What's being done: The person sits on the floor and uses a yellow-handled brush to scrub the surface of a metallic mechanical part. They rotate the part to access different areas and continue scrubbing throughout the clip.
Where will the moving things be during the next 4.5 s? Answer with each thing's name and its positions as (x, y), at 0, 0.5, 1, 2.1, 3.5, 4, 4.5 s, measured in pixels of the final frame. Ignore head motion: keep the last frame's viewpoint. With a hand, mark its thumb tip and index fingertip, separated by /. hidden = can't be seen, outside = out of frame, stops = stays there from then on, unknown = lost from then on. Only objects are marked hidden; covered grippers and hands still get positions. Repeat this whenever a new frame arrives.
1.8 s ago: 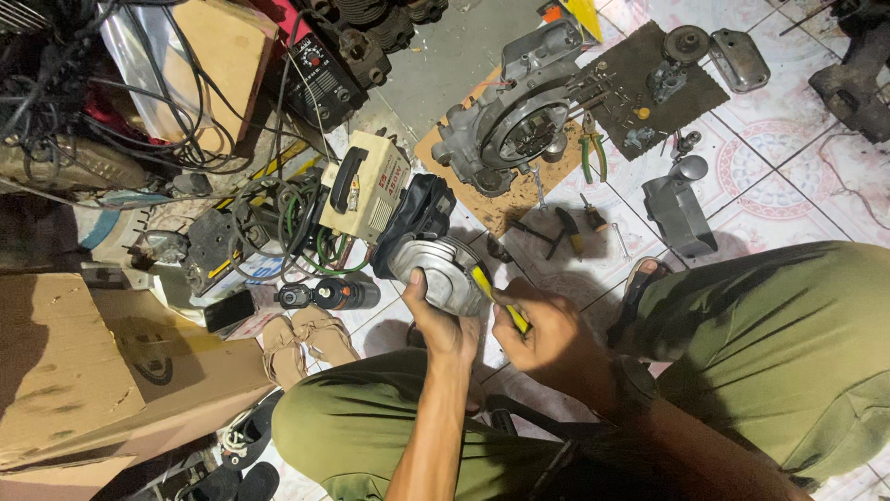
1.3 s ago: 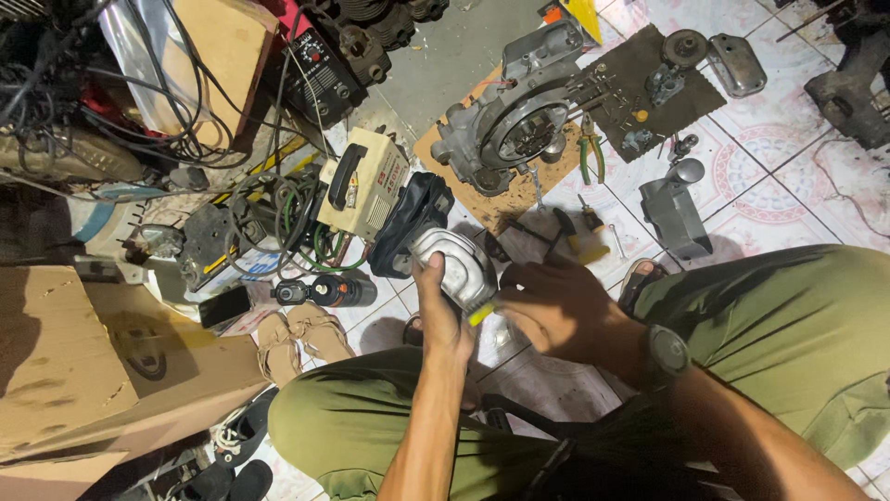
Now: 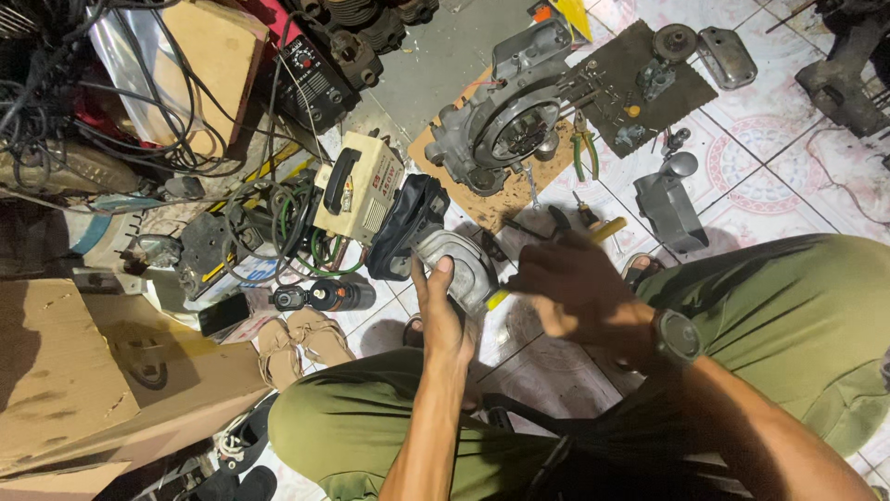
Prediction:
yellow-handled wire brush: (555, 262) (542, 276) (554, 267) (551, 271) (553, 270) (568, 271) (526, 324)
right hand: (520, 289)/(515, 299) (507, 308)/(507, 314) (536, 307)/(512, 306) (522, 304)/(508, 303) (526, 299)/(503, 298) (544, 286)/(538, 268) (501, 319)/(518, 317)

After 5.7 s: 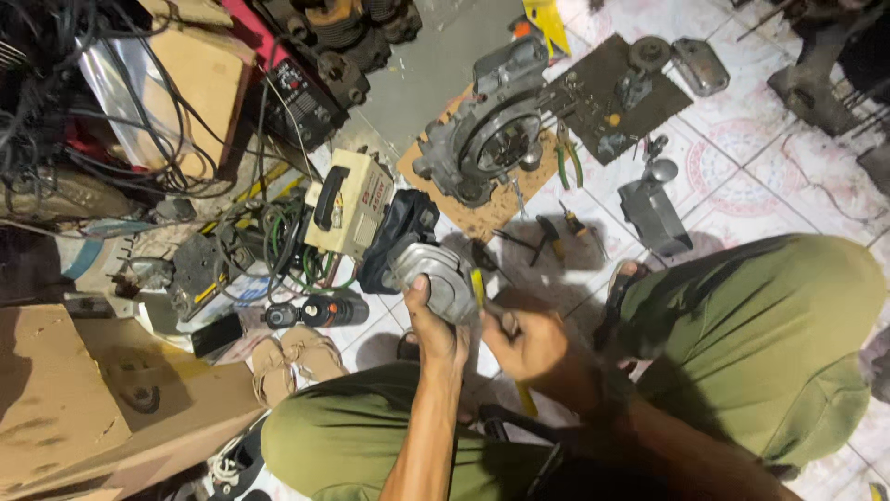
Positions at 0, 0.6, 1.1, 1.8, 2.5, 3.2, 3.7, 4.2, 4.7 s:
yellow-handled wire brush: (503, 338) (505, 336) (480, 349) (478, 325) (477, 339) (485, 316) (488, 316) (493, 342) (491, 350)
left hand: (428, 285)/(423, 266) (418, 270)/(406, 257) (417, 276)/(386, 281) (418, 268)/(391, 275) (417, 270)/(404, 271) (425, 267)/(454, 259) (429, 270)/(449, 264) (420, 274)/(409, 277) (414, 289)/(392, 289)
right hand: (484, 325)/(502, 339) (495, 318)/(500, 325) (472, 334)/(474, 339) (482, 308)/(488, 305) (476, 330)/(479, 331) (476, 312)/(481, 306) (483, 311)/(493, 317) (480, 329)/(487, 335) (469, 331)/(487, 342)

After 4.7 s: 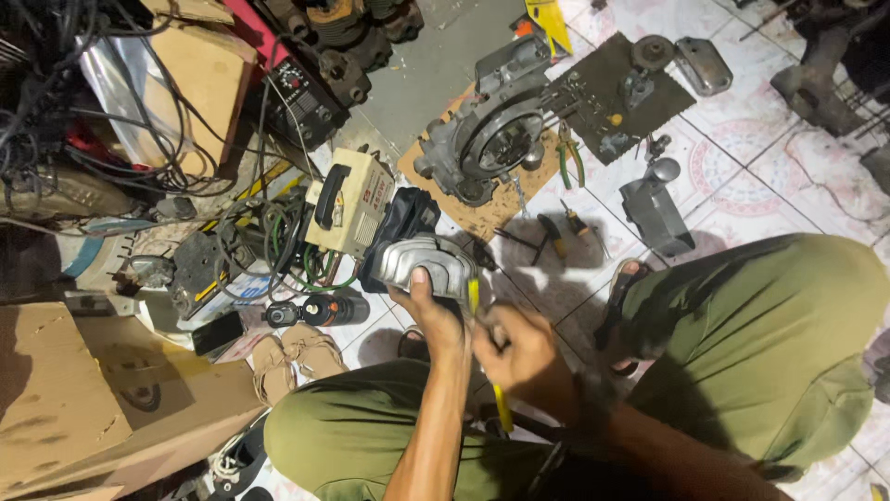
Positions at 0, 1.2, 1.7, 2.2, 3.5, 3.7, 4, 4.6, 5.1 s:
yellow-handled wire brush: (489, 351) (505, 348) (504, 352) (525, 313) (523, 328) (525, 329) (522, 328) (524, 311) (519, 326)
left hand: (412, 289)/(390, 289) (423, 291)/(388, 288) (416, 282)/(393, 279) (416, 276)/(395, 267) (426, 279)/(398, 269) (419, 280)/(393, 273) (420, 286)/(395, 274) (423, 287)/(397, 273) (421, 282)/(433, 263)
right hand: (468, 332)/(485, 343) (480, 329)/(494, 339) (485, 350)/(492, 351) (502, 305)/(512, 309) (515, 340)/(514, 330) (519, 345)/(517, 334) (512, 342)/(507, 327) (496, 321)/(504, 327) (498, 342)/(503, 340)

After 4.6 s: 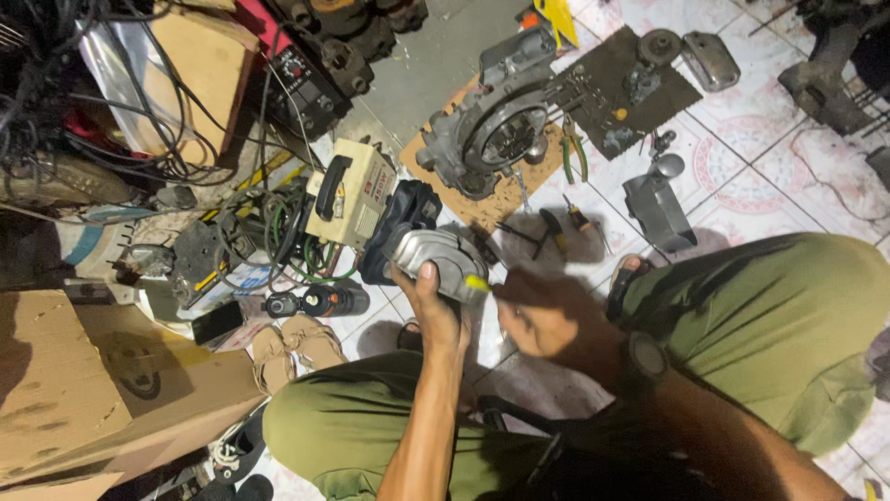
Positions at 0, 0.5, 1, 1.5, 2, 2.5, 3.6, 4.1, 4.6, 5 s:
finned metal cylinder head: (441, 266) (440, 264) (432, 269) (435, 273) (442, 272) (447, 274) (457, 275) (464, 278) (485, 283) (491, 288)
yellow-handled wire brush: (526, 305) (521, 320) (540, 314) (543, 312) (521, 320) (521, 313) (528, 297) (531, 291) (548, 280) (543, 265)
left hand: (425, 279)/(399, 264) (423, 274)/(435, 255) (392, 283)/(430, 275) (384, 295)/(423, 288) (407, 299)/(439, 277) (423, 300)/(445, 272) (440, 306)/(450, 271) (453, 306)/(458, 271) (483, 325)/(466, 229) (489, 322)/(467, 229)
right hand: (498, 314)/(505, 320) (499, 335)/(504, 334) (516, 307)/(528, 316) (520, 308)/(525, 301) (484, 303)/(494, 304) (489, 313)/(492, 310) (517, 300)/(521, 297) (520, 302)/(524, 301) (524, 292)/(514, 288) (518, 277)/(522, 273)

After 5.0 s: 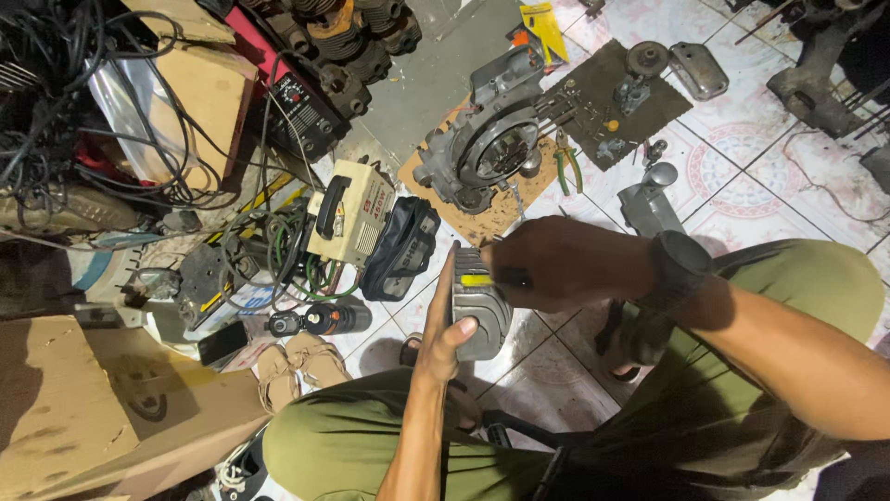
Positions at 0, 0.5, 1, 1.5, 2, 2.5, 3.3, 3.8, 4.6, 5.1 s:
finned metal cylinder head: (480, 303) (494, 313) (482, 306) (492, 307) (469, 300) (448, 291) (433, 294) (433, 296) (427, 288) (424, 288)
yellow-handled wire brush: (528, 280) (552, 299) (557, 296) (547, 296) (567, 243) (545, 281) (537, 286) (544, 259) (518, 317) (501, 337)
left hand: (477, 337)/(457, 247) (487, 354)/(474, 255) (482, 346)/(461, 259) (490, 344)/(471, 258) (443, 333)/(462, 307) (400, 308)/(437, 269) (378, 284)/(422, 309) (378, 281)/(419, 308) (383, 296)/(417, 258) (392, 299)/(425, 261)
right hand: (505, 292)/(509, 288) (537, 321)/(522, 304) (532, 311)/(539, 318) (522, 313)/(533, 320) (540, 240)/(544, 239) (531, 294)/(531, 294) (517, 314)/(495, 309) (529, 289)/(507, 286) (491, 312)/(497, 315) (487, 339)/(479, 323)

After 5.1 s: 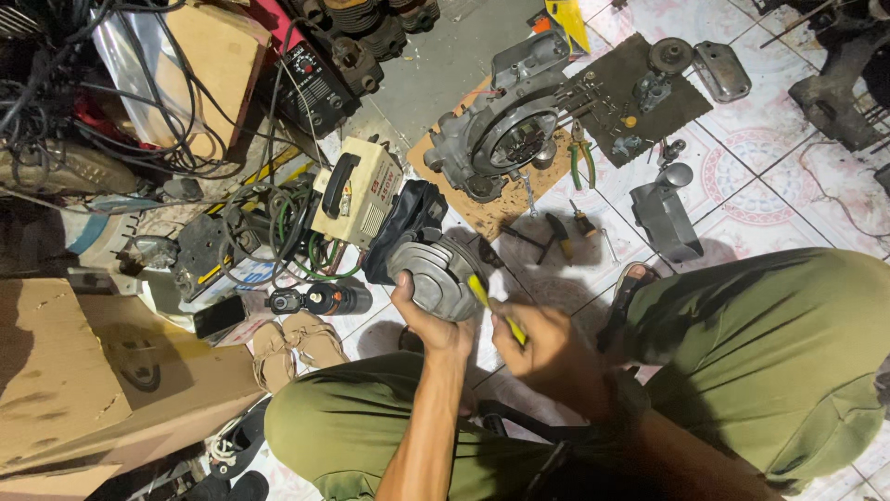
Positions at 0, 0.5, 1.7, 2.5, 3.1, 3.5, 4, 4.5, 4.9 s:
yellow-handled wire brush: (516, 330) (511, 326) (513, 327) (493, 340) (486, 340) (483, 356) (484, 332) (482, 342) (485, 321)
left hand: (404, 284)/(439, 247) (401, 294)/(432, 275) (394, 293)/(424, 270) (403, 291)/(433, 257) (399, 280)/(414, 256) (401, 285)/(419, 260) (399, 293)/(416, 268) (400, 294)/(435, 262) (410, 284)/(427, 263)
right hand: (501, 332)/(493, 315) (496, 327)/(490, 310) (492, 323)/(491, 321) (481, 328)/(480, 330) (477, 323)/(485, 320) (472, 342)/(477, 338) (474, 318)/(490, 329) (469, 328)/(476, 328) (483, 312)/(497, 327)

